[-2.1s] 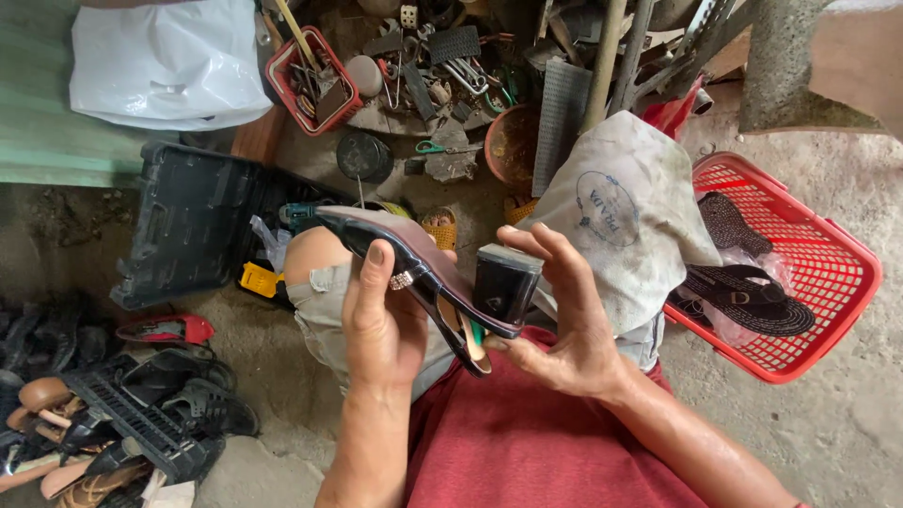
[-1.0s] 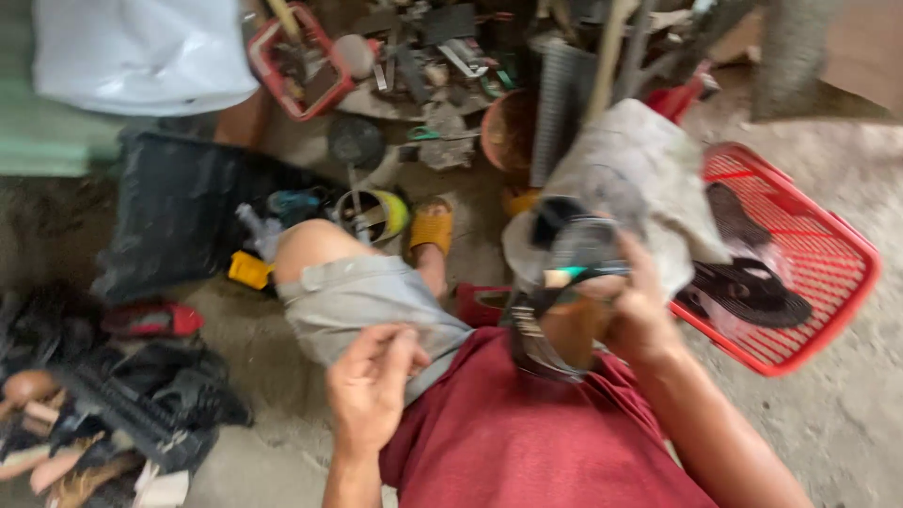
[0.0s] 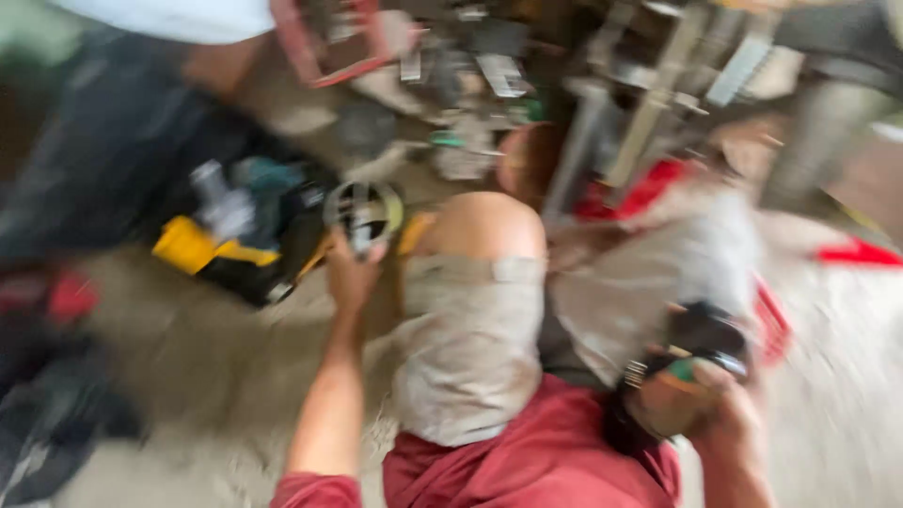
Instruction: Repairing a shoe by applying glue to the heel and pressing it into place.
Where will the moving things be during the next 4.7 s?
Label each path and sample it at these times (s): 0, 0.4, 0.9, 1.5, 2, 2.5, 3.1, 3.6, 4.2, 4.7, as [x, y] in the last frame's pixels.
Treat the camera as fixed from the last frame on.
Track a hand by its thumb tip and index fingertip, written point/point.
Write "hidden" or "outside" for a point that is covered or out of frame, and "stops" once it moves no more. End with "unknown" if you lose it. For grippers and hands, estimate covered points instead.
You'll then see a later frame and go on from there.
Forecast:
black block-heel slingback sandal: [677, 378] [676, 374] [662, 352] [698, 353] [659, 344] [702, 330] [589, 287] [571, 289] stops
gray-handled screwdriver: [360, 226] [368, 220] [711, 449] [823, 431] [677, 411] [567, 444] [570, 403] [541, 401] [535, 402] [525, 395]
left hand: [376, 247]/[350, 238] [336, 258]/[334, 262] [503, 484]/[523, 444] [583, 471]/[599, 424] [519, 435]/[515, 420] [451, 487]/[452, 440] [510, 429]/[530, 392] [485, 424]/[521, 402] [495, 425]/[524, 399] [496, 427]/[506, 402]
right hand: [695, 371]/[708, 314] [674, 369]/[682, 317] [660, 353]/[678, 303] [715, 357]/[690, 296] [656, 348]/[679, 291] [733, 369]/[711, 277] [585, 261]/[595, 244] [549, 271]/[573, 250] [540, 270]/[569, 252] [539, 268]/[568, 248]

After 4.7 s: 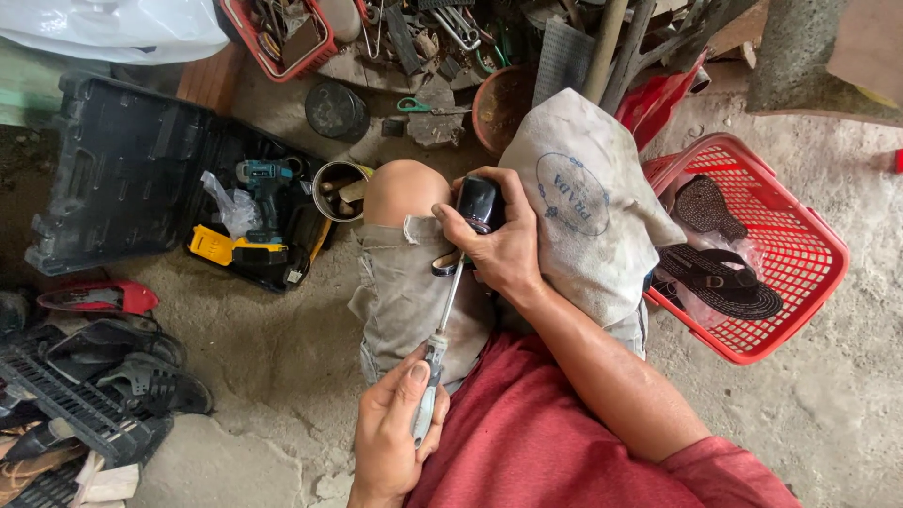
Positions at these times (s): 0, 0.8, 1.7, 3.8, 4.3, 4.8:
black block-heel slingback sandal: [473, 226] [480, 224] [628, 262] hidden hidden [589, 254]
gray-handled screwdriver: [439, 337] [459, 326] [343, 213] [343, 213] [343, 213] hidden
black glue jar: [337, 111] [337, 111] [337, 111] [337, 111] [334, 100] [315, 77]
round black jar lid: [332, 107] [332, 107] [332, 107] [332, 107] [326, 96] [280, 77]
left hand: [420, 372]/[439, 349] [414, 370]/[441, 380] [292, 232]/[282, 229] [344, 153]/[324, 143] [361, 109]/[314, 84] [346, 127]/outside
right hand: [438, 209]/[468, 183] [450, 207]/[474, 184] [773, 186]/[653, 201] unknown

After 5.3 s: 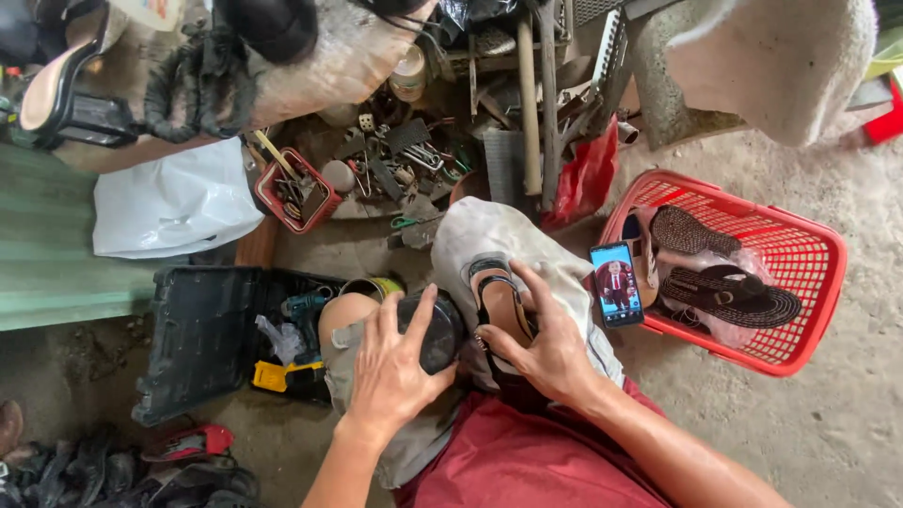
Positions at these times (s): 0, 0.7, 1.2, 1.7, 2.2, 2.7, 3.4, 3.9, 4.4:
black glue jar: [427, 330] [433, 325] [429, 330] [390, 358] [399, 425] [392, 394] [373, 353] [419, 341] [390, 370]
round black jar lid: [423, 332] [425, 328] [422, 332] [372, 374] [361, 454] [346, 420] [236, 455] [350, 382] hidden
left hand: [457, 366]/[432, 288] [448, 366]/[432, 287] [447, 374]/[427, 293] [413, 415]/[371, 326] [410, 503]/[357, 429] [383, 457]/[327, 390] outside/[224, 410] [315, 407]/[330, 402] [404, 423]/[306, 368]
right hand: [485, 334]/[513, 264] [483, 344]/[532, 266] [519, 335]/[544, 275] [473, 393]/[462, 338] [402, 353]/[363, 380] [399, 334]/[386, 360] [405, 301]/[364, 305] [393, 284]/[361, 294] [429, 311]/[395, 334]

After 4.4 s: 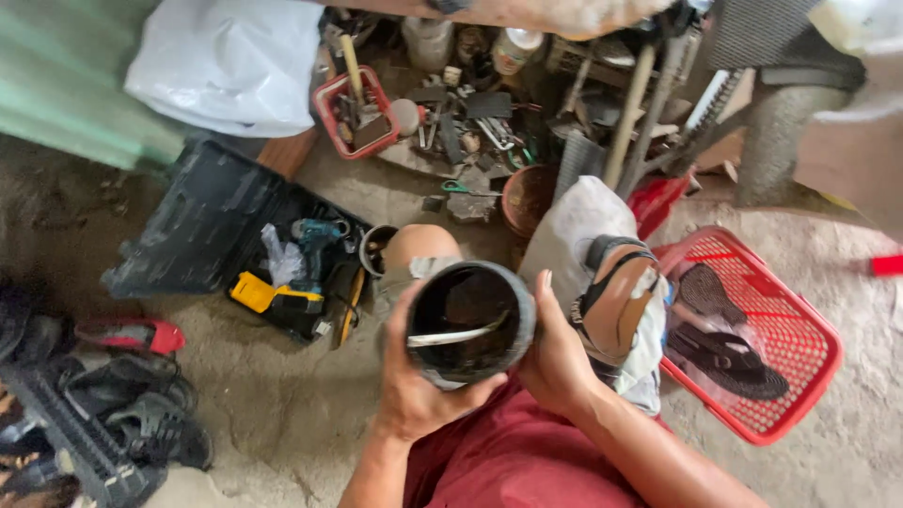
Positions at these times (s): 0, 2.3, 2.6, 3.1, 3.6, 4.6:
black glue jar: [470, 323] [525, 283] stops
green-handled scissor blade: [467, 189] [448, 178] [370, 204] [353, 295] [359, 325] [416, 308]
left hand: [498, 378]/[414, 290] [436, 184]/[437, 182] [356, 218]/[344, 205] [292, 270]/[318, 280] [291, 306]/[319, 312] [374, 321]/[377, 312]
right hand: [537, 278]/[482, 290] [663, 369]/[690, 331] [652, 297]/[677, 259] [677, 326]/[699, 294] [649, 313]/[654, 277] [626, 382]/[619, 377]

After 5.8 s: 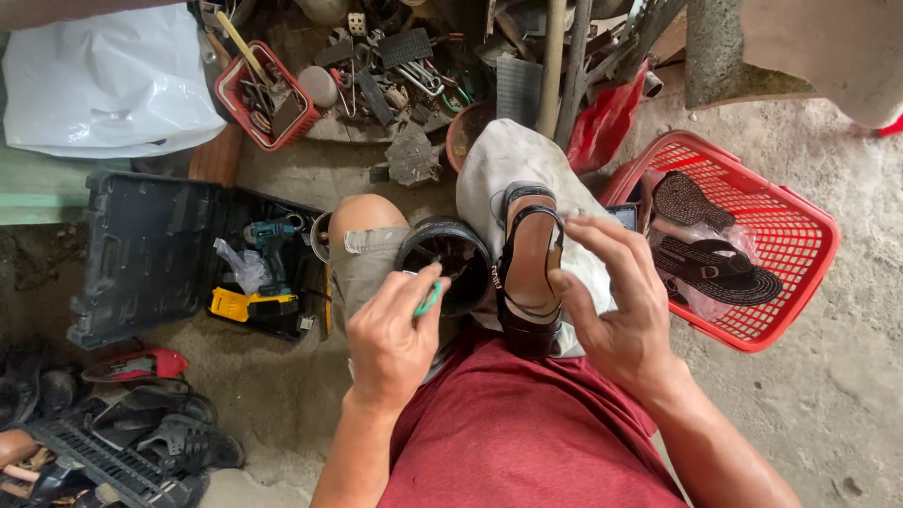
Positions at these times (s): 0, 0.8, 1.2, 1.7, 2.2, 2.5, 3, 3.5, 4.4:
black block-heel slingback sandal: [531, 268] [531, 268] [524, 269] [524, 269] [525, 272] [519, 275] [569, 359] [574, 392] [569, 386]
green-handled scissor blade: [430, 294] [347, 324] [287, 395] [328, 323] [373, 274] [394, 265] [447, 315] [425, 311] [445, 339]
left hand: [447, 283]/[446, 272] [322, 323]/[340, 321] [254, 402]/[274, 392] [306, 354]/[315, 331] [357, 290]/[354, 273] [383, 281]/[378, 270] [438, 337]/[436, 321] [420, 332]/[425, 318] [456, 339]/[463, 325]
right hand: [560, 272]/[571, 219] [560, 226]/[562, 203] [536, 216]/[537, 181] [550, 253]/[528, 237] [526, 256]/[560, 220] [525, 262]/[545, 203] [583, 303]/[566, 241] [585, 360]/[563, 319] [579, 360]/[571, 281]

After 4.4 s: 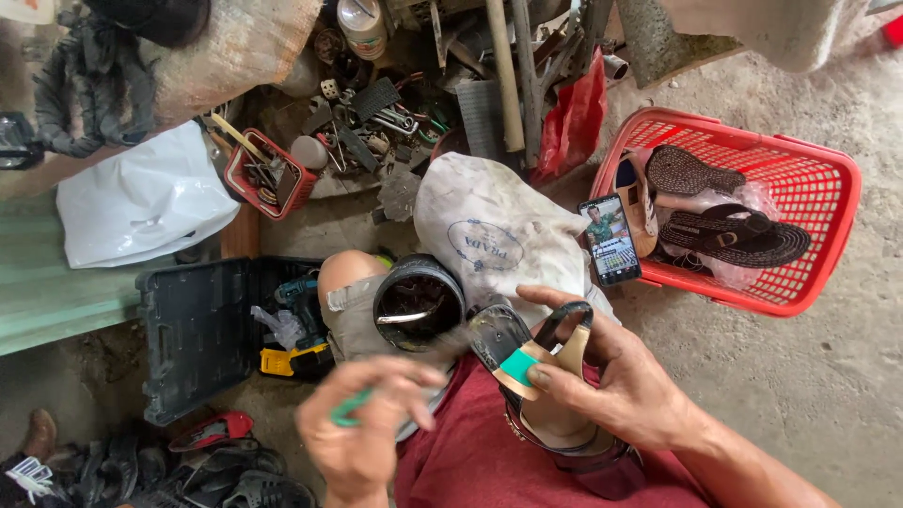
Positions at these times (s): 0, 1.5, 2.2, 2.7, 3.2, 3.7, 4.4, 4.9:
black block-heel slingback sandal: [550, 395] [548, 372] [564, 374] [581, 373] [584, 346] [559, 358] [554, 363] [557, 397]
green-handled scissor blade: [395, 378] [429, 360] [465, 358] [464, 343] [380, 326] [394, 320] [315, 425] [436, 418]
left hand: [407, 375]/[411, 361] [411, 374]/[422, 360] [465, 369]/[467, 352] [457, 366]/[467, 345] [374, 346]/[374, 324] [403, 314]/[402, 300] [293, 438]/[303, 425] [447, 438]/[432, 435]
right hand: [536, 372]/[522, 295] [532, 329]/[516, 278] [546, 339]/[527, 284] [560, 346]/[543, 266] [566, 316]/[561, 265] [551, 320]/[550, 273] [544, 326]/[537, 281] [539, 370]/[510, 317]

